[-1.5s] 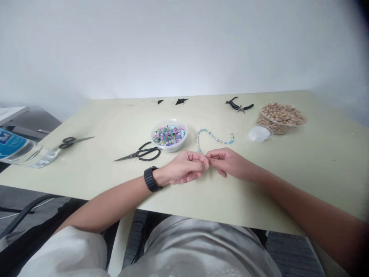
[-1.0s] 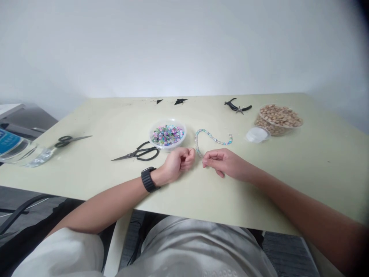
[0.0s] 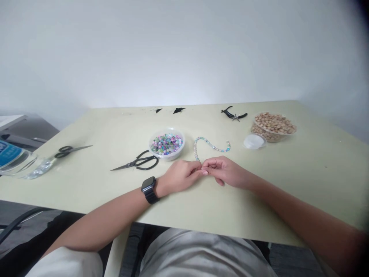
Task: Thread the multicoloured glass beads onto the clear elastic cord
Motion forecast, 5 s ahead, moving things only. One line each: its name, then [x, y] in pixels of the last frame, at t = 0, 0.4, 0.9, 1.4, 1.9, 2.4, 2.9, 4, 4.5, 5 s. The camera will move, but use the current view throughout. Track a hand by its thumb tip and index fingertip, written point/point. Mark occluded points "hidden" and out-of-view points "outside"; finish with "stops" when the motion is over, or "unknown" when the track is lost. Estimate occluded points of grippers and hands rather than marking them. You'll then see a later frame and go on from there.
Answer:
left hand: [208, 172]/[199, 176] [202, 168]/[200, 175] [202, 167]/[199, 175] [201, 166]/[199, 174] [183, 139]/[177, 155] [166, 134]/[178, 136] [160, 140]/[169, 141] [163, 135]/[173, 136] [165, 136]/[173, 138] [161, 141]/[166, 141]
right hand: [201, 170]/[205, 176] [202, 166]/[205, 173] stops

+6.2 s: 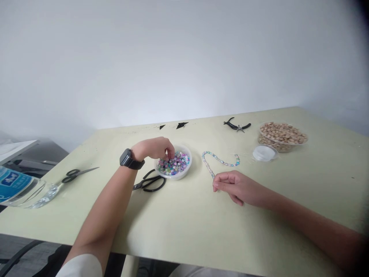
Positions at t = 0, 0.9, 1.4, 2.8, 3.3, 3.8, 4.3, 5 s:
small pale glass bead: hidden hidden [168, 155] [215, 200] [207, 185] [209, 188] stops
left hand: [165, 158]/[171, 160] [171, 157]/[170, 158] [167, 160]/[167, 159] [215, 199]/[216, 204] [210, 187]/[207, 187] [211, 190]/[208, 188] stops
right hand: [214, 184]/[218, 192] [213, 183]/[218, 193] [213, 184]/[218, 193] [215, 183]/[221, 194] [216, 188]/[221, 196] [214, 190]/[218, 199] stops

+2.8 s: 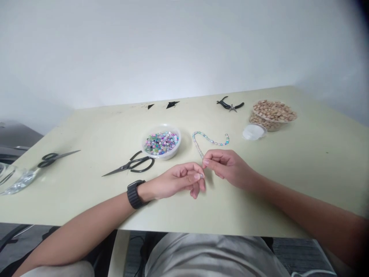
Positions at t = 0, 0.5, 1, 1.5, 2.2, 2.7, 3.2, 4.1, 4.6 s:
small pale glass bead: [201, 176] [194, 163] [196, 166] [196, 167] [196, 167] [197, 168] [196, 169] hidden hidden
left hand: [202, 175]/[203, 180] [198, 165]/[195, 165] [198, 167]/[196, 166] [199, 168]/[197, 167] [200, 169]/[197, 168] [200, 170]/[197, 169] [199, 167]/[196, 175] [199, 171]/[194, 177] [196, 177]/[192, 180]
right hand: [203, 161]/[208, 171] [203, 166]/[209, 173] [201, 168]/[205, 176] [202, 169]/[205, 177] [202, 168]/[206, 176] [201, 169]/[206, 176] [199, 171]/[203, 179] stops

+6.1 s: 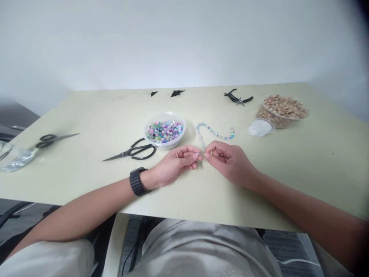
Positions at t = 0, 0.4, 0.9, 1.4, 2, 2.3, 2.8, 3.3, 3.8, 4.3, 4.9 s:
right hand: [207, 155]/[210, 161] [207, 157]/[210, 161] [207, 157]/[211, 161] [206, 158]/[209, 162] [205, 158]/[208, 163] [204, 158]/[207, 163] [203, 157]/[204, 161] [203, 159]/[199, 153] [202, 161]/[204, 165] [207, 148]/[200, 149] [203, 161]/[198, 160]

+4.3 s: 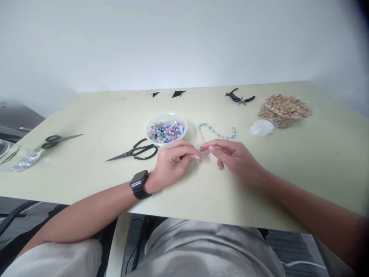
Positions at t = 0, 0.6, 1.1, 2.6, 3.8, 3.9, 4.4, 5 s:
clear elastic cord strung with beads: [207, 125] [210, 123] [212, 121] [210, 122] [213, 121] [213, 120] [212, 122] [213, 124]
small purple glass bead: hidden hidden hidden hidden [142, 99] [145, 101] [194, 150] [199, 153]
left hand: [198, 155]/[201, 159] [201, 159]/[205, 159] [201, 161]/[205, 163] [165, 117]/[167, 118] [144, 98]/[141, 96] [149, 100]/[146, 98] [196, 154]/[195, 151] [202, 157]/[200, 153]
right hand: [208, 147]/[202, 149] [205, 160]/[200, 160] [206, 159]/[208, 165] [206, 155]/[211, 161] [208, 154]/[212, 161] [208, 154]/[213, 160] [211, 152]/[214, 159] [211, 154]/[214, 160]

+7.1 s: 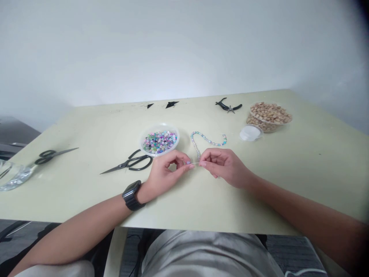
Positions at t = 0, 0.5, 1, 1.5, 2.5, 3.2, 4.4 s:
small purple glass bead: [189, 163] [189, 163] [189, 163] [189, 164] [192, 166] [194, 169] hidden
left hand: [193, 167]/[189, 164] [194, 168]/[190, 164] [193, 167]/[189, 164] [194, 168]/[190, 165] [196, 170]/[192, 167] [193, 170]/[193, 175] [191, 164]/[193, 169]
right hand: [200, 163]/[203, 168] [200, 163]/[204, 168] [200, 163]/[205, 168] [199, 164]/[203, 169] [198, 166]/[201, 171] [196, 170]/[199, 175] [198, 161]/[194, 162]

